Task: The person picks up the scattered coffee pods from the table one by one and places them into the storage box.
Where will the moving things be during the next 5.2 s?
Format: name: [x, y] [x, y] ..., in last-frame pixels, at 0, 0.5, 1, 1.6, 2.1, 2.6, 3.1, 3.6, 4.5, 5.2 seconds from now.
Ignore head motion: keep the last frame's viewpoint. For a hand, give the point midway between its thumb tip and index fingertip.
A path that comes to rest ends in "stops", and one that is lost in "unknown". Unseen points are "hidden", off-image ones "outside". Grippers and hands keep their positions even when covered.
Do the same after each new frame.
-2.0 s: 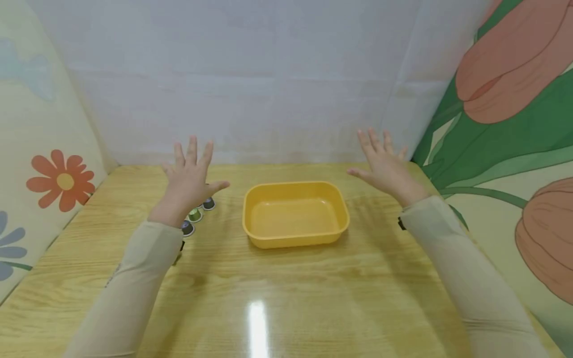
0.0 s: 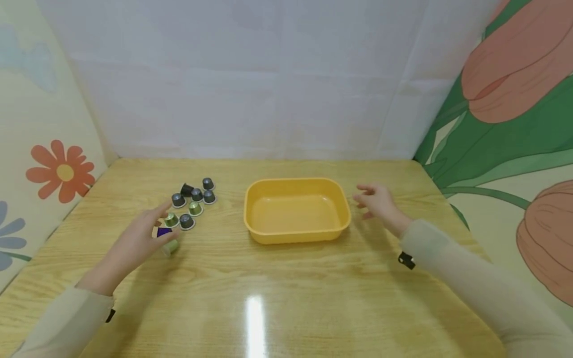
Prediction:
green coffee pod: [171, 247] [171, 247] [171, 244] [176, 242] [189, 236] [208, 218] [228, 210] [245, 206] [266, 203] [275, 207]
left hand: [168, 217] [164, 232] [169, 245] [174, 245] [184, 234] [203, 219] [222, 210] [238, 207] [261, 205] [270, 207]
right hand: [346, 191] [339, 197] [337, 198] stops

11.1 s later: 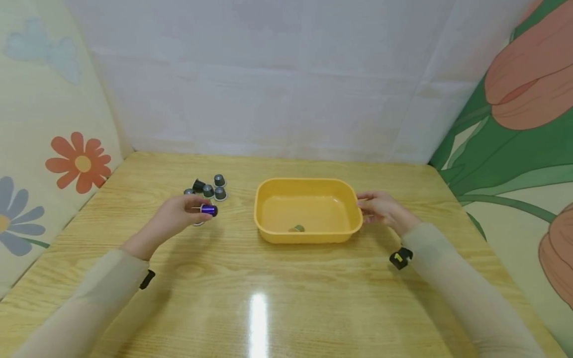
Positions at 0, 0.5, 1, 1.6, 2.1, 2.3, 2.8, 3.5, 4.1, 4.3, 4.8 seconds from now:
purple coffee pod: [209, 210] [228, 207] [235, 202] [249, 198] [261, 194] [263, 192] [270, 191] [284, 194] [285, 213] stops
left hand: [202, 209] [220, 205] [228, 199] [241, 196] [252, 194] [254, 192] [262, 190] [275, 193] [277, 194] [273, 192] [251, 194]

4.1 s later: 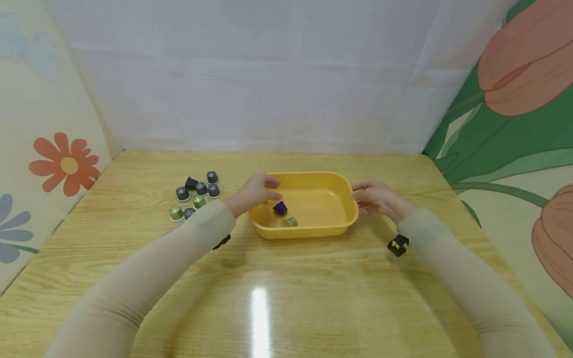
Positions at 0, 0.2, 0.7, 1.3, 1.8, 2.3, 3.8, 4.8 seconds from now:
left hand: [271, 189] [267, 188] [245, 190] [215, 195] [195, 199] [181, 201] [173, 211] [167, 211]

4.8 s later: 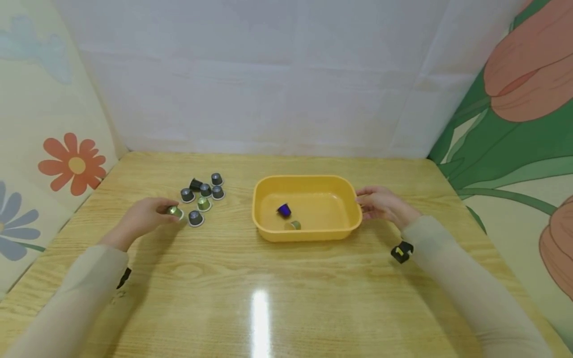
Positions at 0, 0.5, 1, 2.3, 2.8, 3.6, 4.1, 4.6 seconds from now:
green coffee pod: [176, 213] [179, 209] [189, 202] [220, 198] [231, 200] [247, 200] [257, 195] [269, 197]
left hand: [171, 211] [174, 207] [184, 200] [214, 195] [224, 198] [239, 198] [249, 194] [260, 195]

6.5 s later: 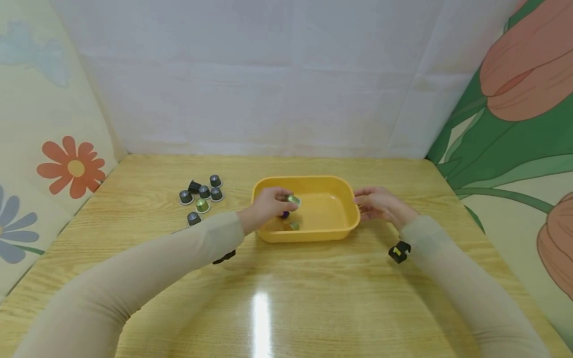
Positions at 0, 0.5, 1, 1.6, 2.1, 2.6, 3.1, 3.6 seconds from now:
green coffee pod: [294, 201] [297, 205] [298, 207] [302, 210] [310, 228] stops
left hand: [286, 200] [289, 203] [291, 205] [294, 207] [286, 203] [275, 198] [261, 195] [247, 198]

